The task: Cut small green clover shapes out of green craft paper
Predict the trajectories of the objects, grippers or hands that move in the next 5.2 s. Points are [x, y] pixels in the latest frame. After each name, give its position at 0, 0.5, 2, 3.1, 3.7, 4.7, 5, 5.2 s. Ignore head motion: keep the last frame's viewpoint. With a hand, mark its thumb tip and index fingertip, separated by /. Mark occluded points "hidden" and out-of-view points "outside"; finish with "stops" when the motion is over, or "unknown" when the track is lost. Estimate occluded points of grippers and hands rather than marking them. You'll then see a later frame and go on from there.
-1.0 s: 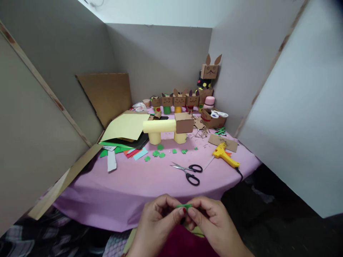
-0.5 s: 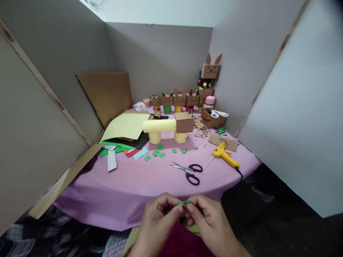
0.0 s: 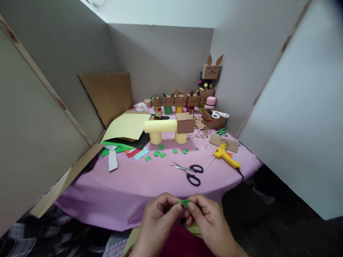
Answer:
small green paper piece: [184, 203] [183, 203] [184, 214] [188, 208] [187, 207] [184, 207] stops
left hand: [186, 205]/[183, 211] [186, 205]/[186, 214] [180, 219]/[189, 221] [189, 216]/[191, 224] [189, 213]/[189, 218] [188, 208]/[185, 220] [190, 209]/[187, 222] [189, 210]/[187, 225]
right hand: [188, 202]/[188, 216] [188, 206]/[188, 217] [187, 207]/[189, 220] [191, 213]/[190, 226] [191, 219]/[188, 226] [190, 216]/[187, 222] [192, 216]/[190, 228] [190, 215]/[192, 228]

